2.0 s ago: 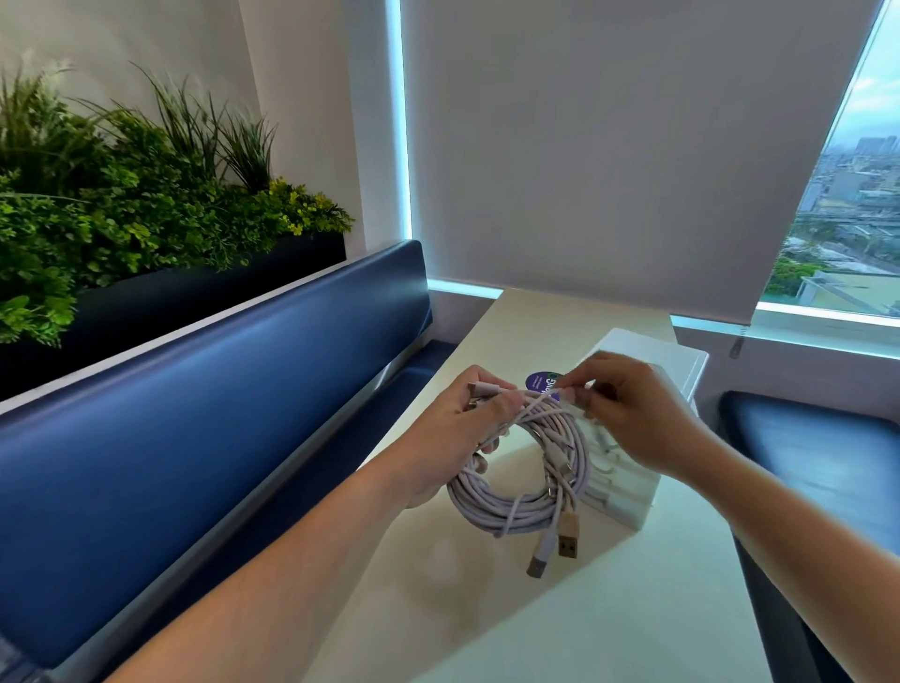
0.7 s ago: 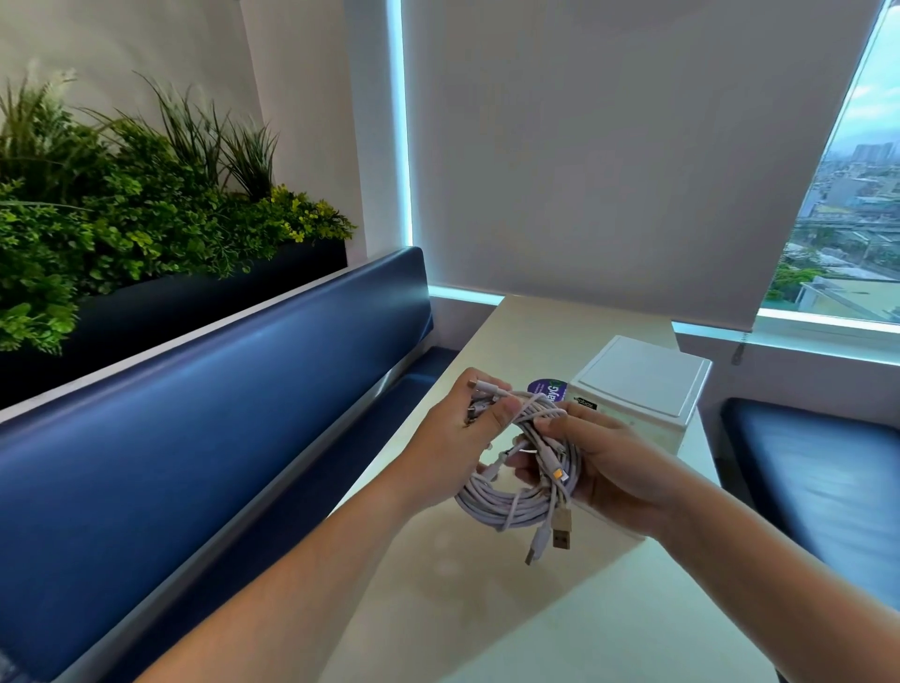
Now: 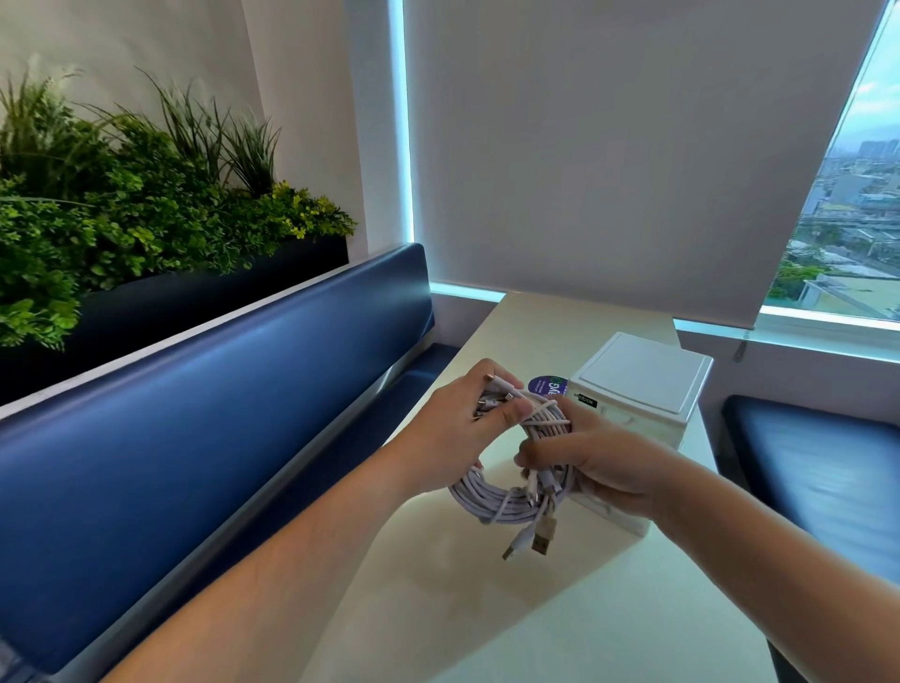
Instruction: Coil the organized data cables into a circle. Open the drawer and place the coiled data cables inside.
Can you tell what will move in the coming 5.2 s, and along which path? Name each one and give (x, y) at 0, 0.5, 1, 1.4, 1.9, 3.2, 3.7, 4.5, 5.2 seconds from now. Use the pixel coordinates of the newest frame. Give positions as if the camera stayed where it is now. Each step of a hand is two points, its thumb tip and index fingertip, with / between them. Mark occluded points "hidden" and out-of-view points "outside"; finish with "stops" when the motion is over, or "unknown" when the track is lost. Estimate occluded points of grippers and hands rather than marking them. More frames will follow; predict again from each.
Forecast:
coiled bundle of white data cables: (512, 456) (507, 440) (506, 440) (498, 442) (500, 433) (537, 570) (548, 610) (553, 621) (551, 629)
left hand: (527, 396)/(519, 391) (514, 380)/(500, 382) (510, 375)/(495, 377) (505, 372)/(493, 379) (507, 364)/(495, 373) (517, 514)/(522, 524) (536, 566)/(529, 565) (571, 654)/(558, 560) (549, 669)/(535, 567)
right hand: (516, 470)/(511, 421) (529, 454)/(529, 417) (537, 439)/(550, 426) (549, 428)/(528, 425) (545, 480)/(521, 459) (551, 576)/(551, 513) (564, 600)/(552, 560) (568, 626)/(558, 573) outside/(563, 592)

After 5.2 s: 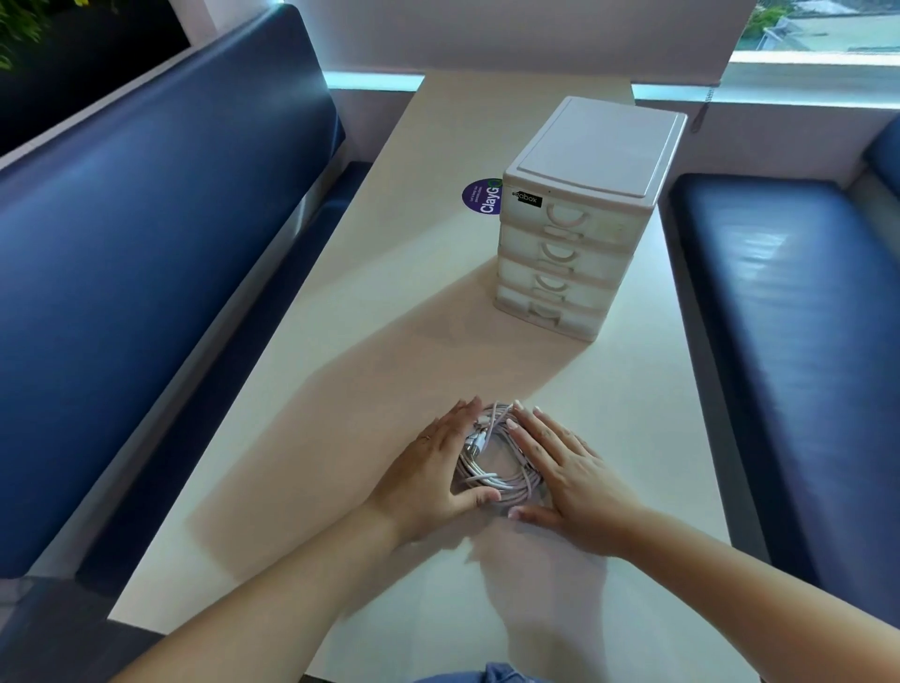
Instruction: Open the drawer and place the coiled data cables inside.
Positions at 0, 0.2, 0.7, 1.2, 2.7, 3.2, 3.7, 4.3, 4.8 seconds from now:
left hand: (500, 489)/(479, 400) (460, 413)/(460, 402) (480, 456)/(480, 440) (488, 419)/(491, 448) (487, 422)/(469, 444) (526, 464)/(512, 392) (525, 470)/(509, 385) (517, 376)/(519, 366) (541, 260)/(547, 248)
right hand: (507, 505)/(510, 418) (506, 505)/(509, 419) (514, 510)/(508, 429) (533, 430)/(534, 420) (527, 426)/(528, 423) (530, 421)/(519, 404) (533, 417)/(522, 397) (575, 344)/(566, 343) (614, 200)/(614, 192)

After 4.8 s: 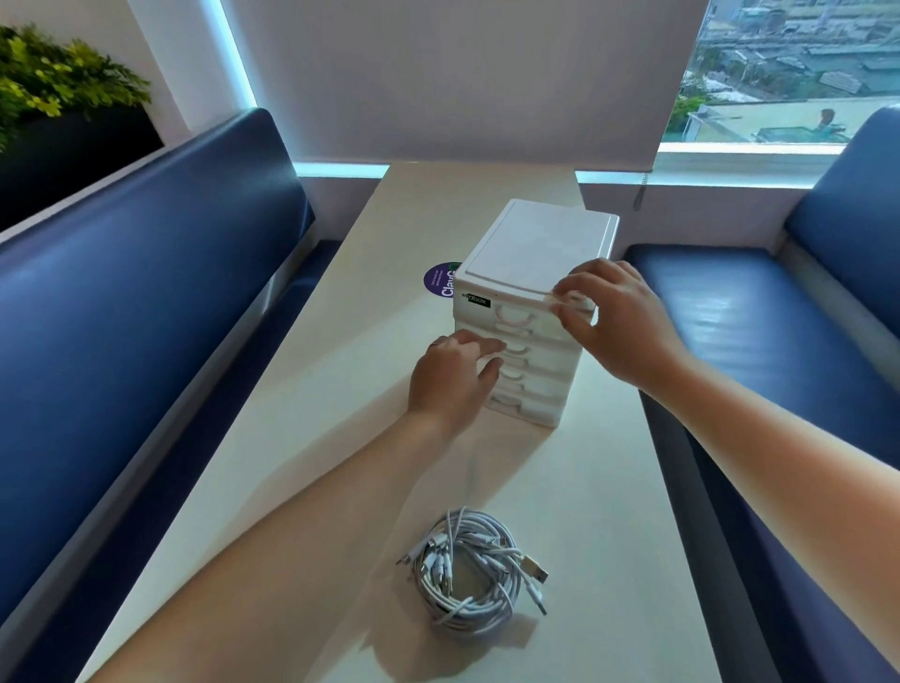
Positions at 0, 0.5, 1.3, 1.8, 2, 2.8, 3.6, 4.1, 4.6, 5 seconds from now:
coiled bundle of white data cables: (467, 569) (467, 569) (467, 569) (467, 569) (467, 569) (459, 576) (464, 429) (475, 379) (481, 388) (480, 393)
translucent plastic drawer: (515, 349) (515, 352) (494, 392) (483, 410) (482, 408) (485, 416) stops
left hand: (494, 357)/(501, 343) (509, 377)/(508, 358) (469, 434)/(465, 434) (457, 460)/(452, 457) (444, 471)/(448, 445) (450, 576)/(431, 535) (453, 368)/(433, 386) (480, 328)/(454, 334) (475, 341)/(461, 331) (470, 346)/(465, 342)
right hand: (557, 303)/(556, 295) (556, 303)/(556, 296) (561, 296)/(554, 291) (570, 317)/(556, 286) (560, 341)/(561, 285) (484, 587)/(481, 556) (497, 439)/(500, 406) (511, 384)/(508, 358) (517, 398)/(522, 375) (513, 397)/(530, 390)

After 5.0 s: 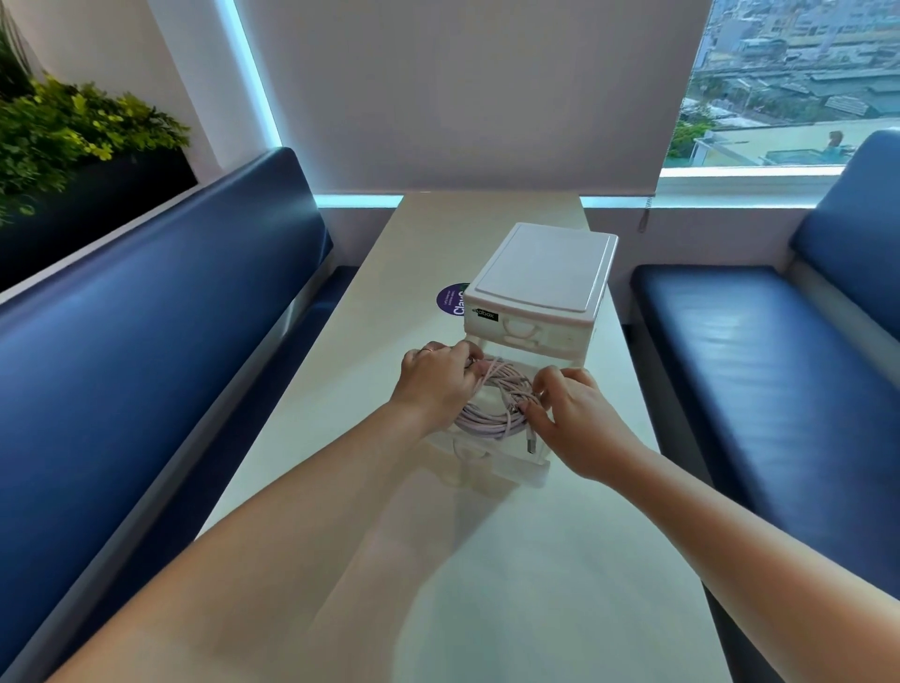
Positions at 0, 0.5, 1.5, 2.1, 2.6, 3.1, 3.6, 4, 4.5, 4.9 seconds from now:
left hand: (481, 356)/(476, 353) (492, 362)/(478, 356) (476, 461)/(472, 370) (479, 452)/(473, 366) (478, 451)/(482, 352) (477, 451)/(477, 353) (467, 436)/(497, 364) (481, 446)/(489, 371) (477, 445)/(486, 386) (476, 448)/(486, 401)
right hand: (521, 401)/(537, 395) (519, 401)/(537, 398) (516, 438)/(502, 394) (513, 475)/(512, 392) (508, 467)/(516, 393) (510, 468)/(512, 388) (509, 469)/(512, 388) (513, 470)/(514, 399) (514, 455)/(512, 401) (522, 440)/(513, 416)

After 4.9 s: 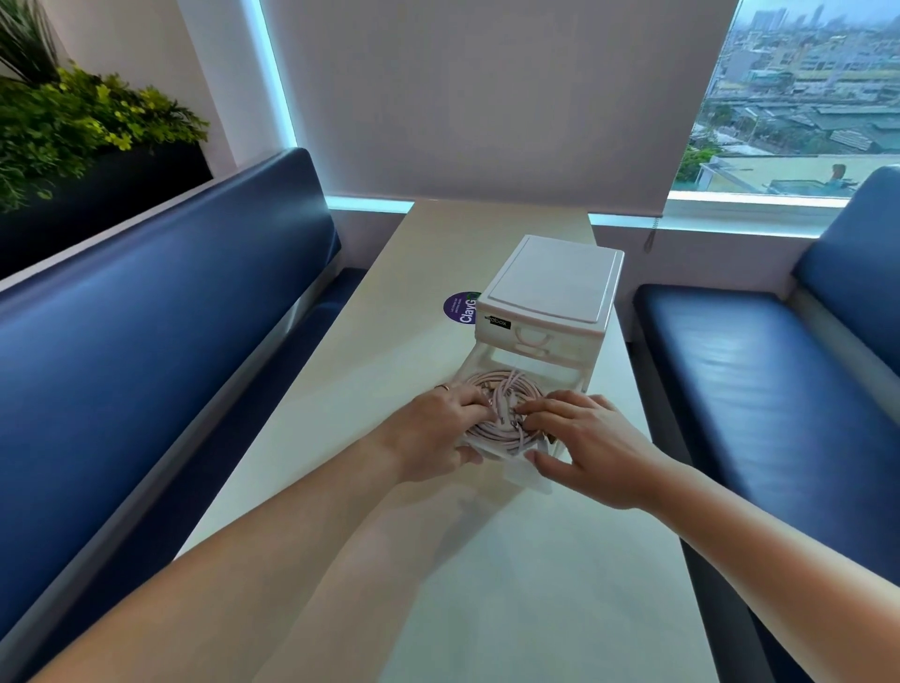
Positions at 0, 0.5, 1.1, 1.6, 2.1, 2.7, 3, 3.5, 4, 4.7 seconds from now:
coiled bundle of white data cables: (503, 410) (500, 412) (498, 410) (505, 408) (508, 406) (509, 404) (518, 392) (524, 375) (528, 360) hidden
translucent plastic drawer: (510, 421) (510, 421) (510, 421) (510, 421) (510, 421) (513, 412) (521, 405) (525, 386) (531, 369) (528, 365)
left hand: (479, 455)/(492, 409) (479, 457)/(492, 409) (474, 465)/(482, 415) (481, 460)/(496, 405) (488, 450)/(502, 397) (490, 446)/(506, 393) (498, 432)/(512, 382) (508, 408)/(507, 338) (520, 380)/(511, 298) (499, 356)/(510, 299)
right hand: (527, 450)/(518, 426) (511, 413)/(508, 418) (515, 425)/(507, 422) (532, 394)/(533, 352) (539, 405)/(565, 296) (543, 424)/(560, 295) (552, 408)/(562, 295) (561, 374)/(562, 294) (546, 386)/(562, 296) (562, 388)/(565, 310)

